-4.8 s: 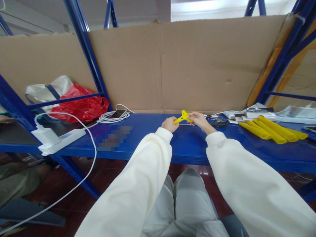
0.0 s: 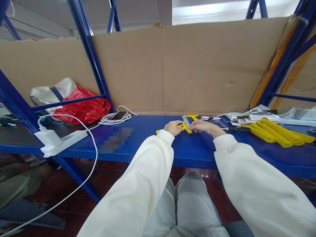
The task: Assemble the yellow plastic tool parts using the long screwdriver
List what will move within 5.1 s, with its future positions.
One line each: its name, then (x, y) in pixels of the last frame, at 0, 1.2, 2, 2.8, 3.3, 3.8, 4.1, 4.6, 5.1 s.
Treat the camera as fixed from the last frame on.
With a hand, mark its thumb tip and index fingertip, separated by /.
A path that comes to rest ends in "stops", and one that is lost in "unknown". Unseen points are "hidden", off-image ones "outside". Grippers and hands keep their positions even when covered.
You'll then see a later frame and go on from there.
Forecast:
yellow plastic clamp plate: (202, 123) (202, 123) (202, 123) (202, 123) (205, 120) (210, 115) (203, 117) (194, 121) (190, 125)
right hand: (184, 129)/(191, 129) (184, 128)/(192, 129) (190, 122)/(194, 124) (201, 123)/(204, 121) (206, 121)/(208, 119) (212, 110)/(209, 110) (203, 115)/(203, 113) (186, 117)/(196, 119) (184, 122)/(193, 123)

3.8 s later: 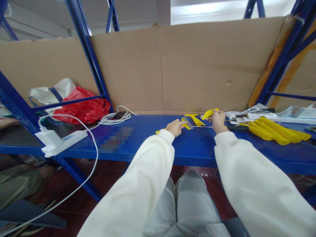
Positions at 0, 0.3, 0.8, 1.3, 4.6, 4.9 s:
yellow plastic clamp plate: (209, 114) (202, 116) (193, 120) (190, 124) (193, 128) (193, 128)
left hand: (182, 126)/(186, 123) (182, 126)/(186, 122) (183, 128)/(186, 118) (184, 129)/(186, 117) (188, 130)/(194, 128) (188, 130)/(194, 129)
right hand: (212, 109)/(208, 109) (203, 114)/(203, 112) (185, 116)/(195, 119) (183, 121)/(193, 122) (200, 118)/(202, 118) (191, 121)/(193, 121)

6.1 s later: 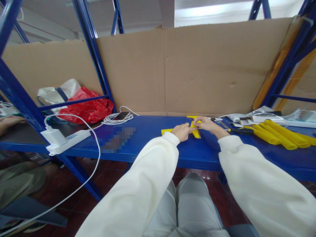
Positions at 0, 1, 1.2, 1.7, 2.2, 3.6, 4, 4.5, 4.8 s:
left hand: (189, 131)/(195, 130) (189, 129)/(195, 127) (188, 129)/(193, 126) (187, 127)/(190, 122) (183, 128)/(188, 121) (184, 132)/(188, 129) stops
right hand: (192, 124)/(194, 125) (191, 121)/(194, 117) (190, 122)/(193, 119) (187, 123)/(190, 124) (185, 123)/(191, 124) (221, 123)/(219, 123) (221, 123)/(219, 126) (217, 127)/(217, 129) unknown

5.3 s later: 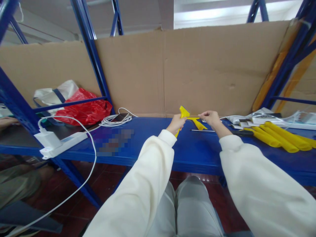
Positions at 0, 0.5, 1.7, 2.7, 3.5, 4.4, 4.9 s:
yellow T-shaped scraper handle: (181, 120) (177, 135) stops
yellow plastic clamp plate: (185, 111) (181, 122) (179, 123) (179, 123) (180, 123) (180, 121) (180, 121)
left hand: (185, 119)/(188, 119) (184, 128)/(186, 125) (182, 128)/(183, 125) (182, 128)/(184, 125) (184, 128)/(185, 126) (185, 126)/(185, 123) (186, 124)/(186, 122)
right hand: (194, 115)/(200, 118) (183, 124)/(187, 125) (187, 126)/(183, 126) unknown

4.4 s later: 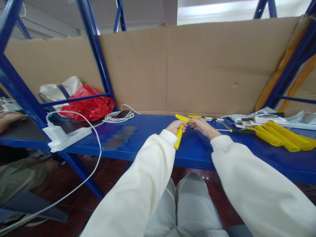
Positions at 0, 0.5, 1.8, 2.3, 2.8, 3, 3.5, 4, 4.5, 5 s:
yellow T-shaped scraper handle: (180, 132) (180, 132) (178, 132) (172, 130) (169, 131) stops
yellow plastic clamp plate: (183, 118) (183, 118) (180, 119) (171, 120) stops
long screwdriver with black and yellow handle: (231, 130) (231, 130) (229, 131) (217, 117) (213, 121) stops
left hand: (187, 124)/(188, 121) (188, 122)/(188, 119) (184, 124)/(183, 120) (176, 124)/(177, 122) stops
right hand: (187, 120)/(188, 121) (186, 119)/(190, 121) (241, 131)/(239, 130) (229, 116)/(225, 115) (222, 123)/(219, 120) stops

